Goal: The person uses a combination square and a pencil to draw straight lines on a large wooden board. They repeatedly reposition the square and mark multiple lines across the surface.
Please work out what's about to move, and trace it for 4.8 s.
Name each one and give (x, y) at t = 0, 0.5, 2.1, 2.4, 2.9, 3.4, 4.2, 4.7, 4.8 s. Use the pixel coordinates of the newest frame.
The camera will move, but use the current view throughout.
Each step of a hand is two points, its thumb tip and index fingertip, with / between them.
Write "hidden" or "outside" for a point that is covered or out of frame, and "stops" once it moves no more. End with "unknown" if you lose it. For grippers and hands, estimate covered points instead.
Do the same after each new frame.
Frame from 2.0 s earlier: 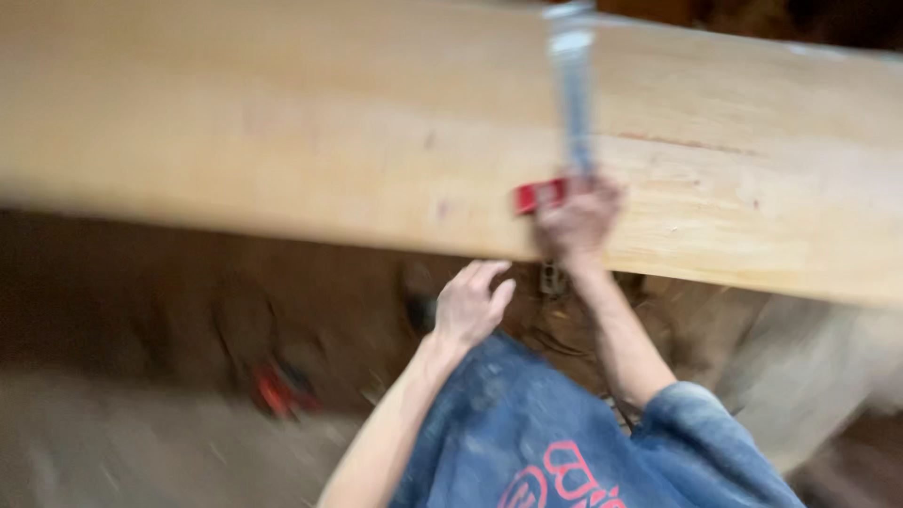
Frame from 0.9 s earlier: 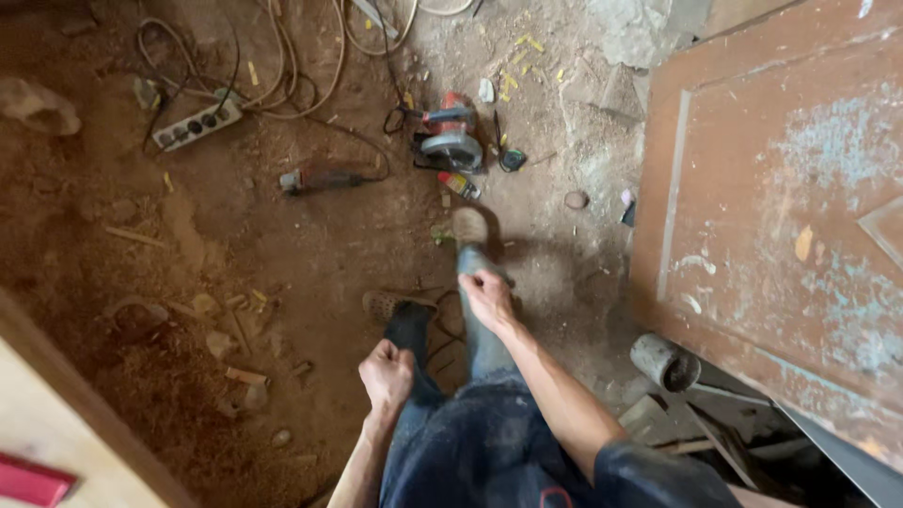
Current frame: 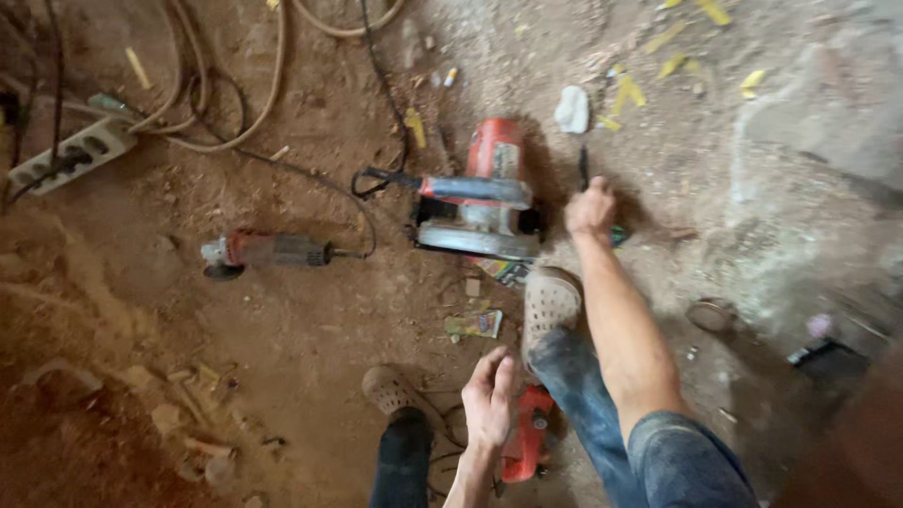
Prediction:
left hand: (510, 367)/(508, 354) (445, 429)/(438, 408) unknown
right hand: (582, 195)/(595, 191) (578, 356)/(564, 336) unknown

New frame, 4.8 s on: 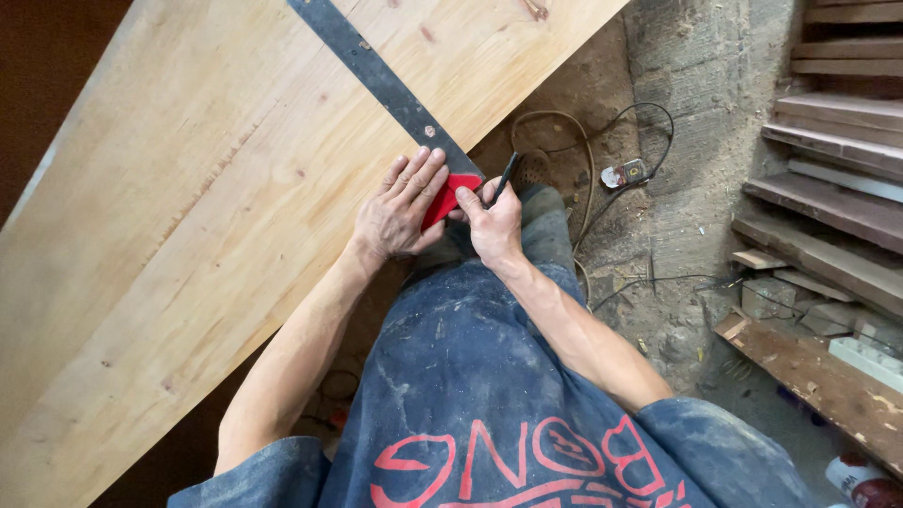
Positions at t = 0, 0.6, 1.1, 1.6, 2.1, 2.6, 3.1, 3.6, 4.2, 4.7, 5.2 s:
metal try square with red handle: (395, 97) (390, 96) (397, 107) (396, 107) (409, 114) (402, 111) (398, 99) (382, 77) (386, 80) (397, 83) (482, 118)
black pencil: (504, 178) (446, 72) (367, 5) (418, 85) (508, 198) (495, 201) (494, 191) outside outside (529, 185) (576, 227)
left hand: (439, 220)/(442, 166) (438, 227)/(434, 166) (436, 243)/(437, 179) (444, 245)/(444, 182) (445, 232)/(448, 177) (435, 224)/(440, 171) (434, 220)/(437, 164) (430, 208)/(432, 152) (430, 205)/(432, 151) (444, 212)/(444, 156) (492, 211)/(480, 201)
right hand: (460, 189)/(483, 201) (437, 70)/(433, 63) (357, 8)/outside (410, 86)/(405, 82) (484, 193)/(492, 206) (458, 192)/(476, 208) (463, 184)/(473, 197) outside outside (518, 174)/(521, 179) (512, 233)/(543, 241)

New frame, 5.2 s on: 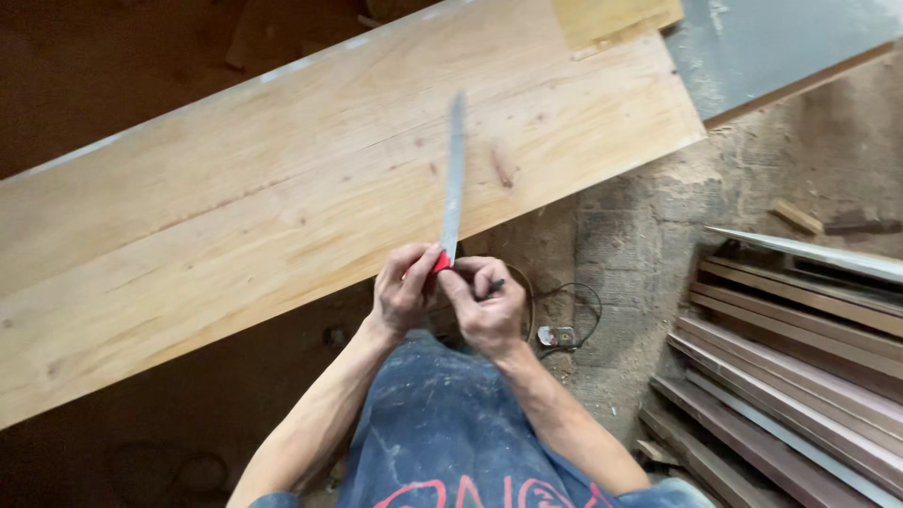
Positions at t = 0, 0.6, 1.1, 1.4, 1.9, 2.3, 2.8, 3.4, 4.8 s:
metal try square with red handle: (451, 200) (325, 108) (327, 104) (332, 104) (334, 105) (334, 103) (327, 103) stops
black pencil: (492, 288) (447, 178) (412, 143) (402, 141) (381, 98) (369, 93) (322, 41) (321, 62) (327, 35)
left hand: (441, 266)/(435, 249) (268, 43)/(271, 40) (281, 38)/(287, 30) (290, 49)/(287, 36) stops
right hand: (449, 278)/(469, 293) (439, 142)/(444, 160) (427, 104)/(406, 120) (428, 108)/(406, 126) (404, 87)/(393, 96) (370, 90)/(373, 89) (319, 40)/(324, 37) (316, 61)/(318, 65) (321, 33)/(327, 30)

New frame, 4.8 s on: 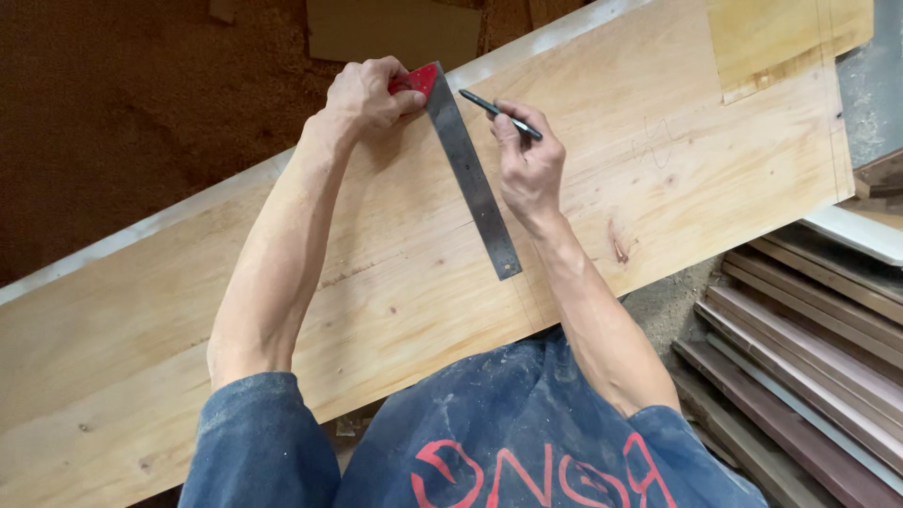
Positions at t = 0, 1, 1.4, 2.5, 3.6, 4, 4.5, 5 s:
metal try square with red handle: (464, 159) (468, 159) (462, 157) (466, 328) (286, 410) (293, 391) (267, 406) (283, 405)
black pencil: (501, 114) (490, 82) (556, 104) (653, 303) (398, 383) (296, 419) (277, 426) (260, 436)
left hand: (422, 100)/(404, 81) (422, 101)/(406, 81) (406, 97)/(394, 87) (458, 396)/(468, 390) (330, 445)/(332, 441) (332, 426)/(335, 425) (310, 432)/(325, 428) (323, 435)/(329, 435)
right hand: (498, 116)/(497, 105) (482, 86)/(485, 103) (570, 91)/(554, 96) (661, 293)/(646, 295) (390, 389)/(390, 378) (286, 423)/(289, 413) (267, 430)/(271, 420) (252, 443)/(258, 429)

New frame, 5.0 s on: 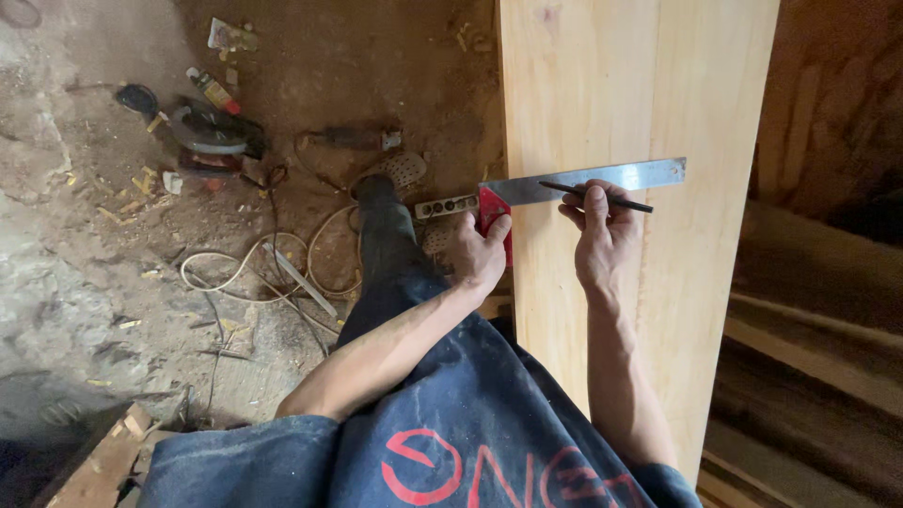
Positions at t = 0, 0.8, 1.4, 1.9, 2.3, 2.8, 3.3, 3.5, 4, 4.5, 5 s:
metal try square with red handle: (562, 185) (563, 190) (550, 192) (540, 190) (548, 178) (560, 197) (559, 203) (555, 202) (555, 204) (544, 197) (527, 193)
black pencil: (595, 196) (564, 188) (690, 150) (662, 141) (649, 177) (635, 217) (598, 214) (586, 215) (576, 210) (566, 187) hidden
left hand: (506, 218)/(489, 216) (506, 225)/(486, 227) (499, 227)/(477, 230) (497, 231)/(474, 232) (500, 228)/(475, 230) (510, 228)/(492, 232) (509, 234)/(492, 228) (506, 235)/(487, 232) (503, 235)/(485, 235) (495, 232)/(473, 231) (488, 227)/(466, 226)
right hand: (597, 191)/(590, 186) (561, 184)/(552, 181) (685, 137)/(679, 144) (652, 135)/(651, 136) (508, 207)/(514, 188) (636, 206)/(629, 208) (598, 204)/(590, 207) (585, 206)/(579, 209) (572, 202)/(566, 203) (560, 181)/(557, 183) (558, 180)/(557, 174)

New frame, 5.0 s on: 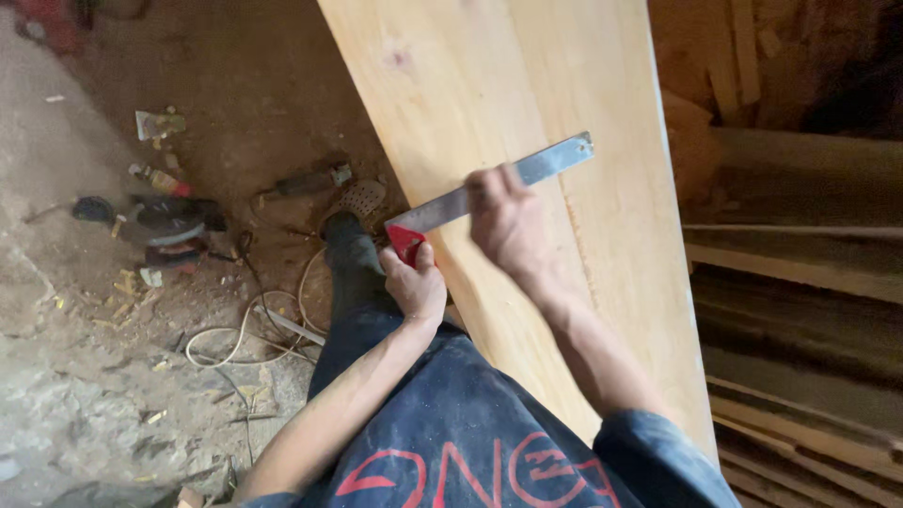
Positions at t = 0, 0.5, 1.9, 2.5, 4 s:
metal try square with red handle: (463, 202) (453, 188) (589, 89) (582, 84) (581, 76)
black pencil: hidden hidden (701, 52) (707, 37) (706, 26)
left hand: (426, 244)/(403, 245) (413, 239)/(397, 245) (572, 180)/(564, 128) (574, 181)/(559, 122) (574, 168)/(557, 113)
right hand: (477, 191)/(473, 185) (547, 117)/(549, 115) (662, 74)/(687, 83) (658, 64)/(690, 76) (654, 66)/(695, 63)

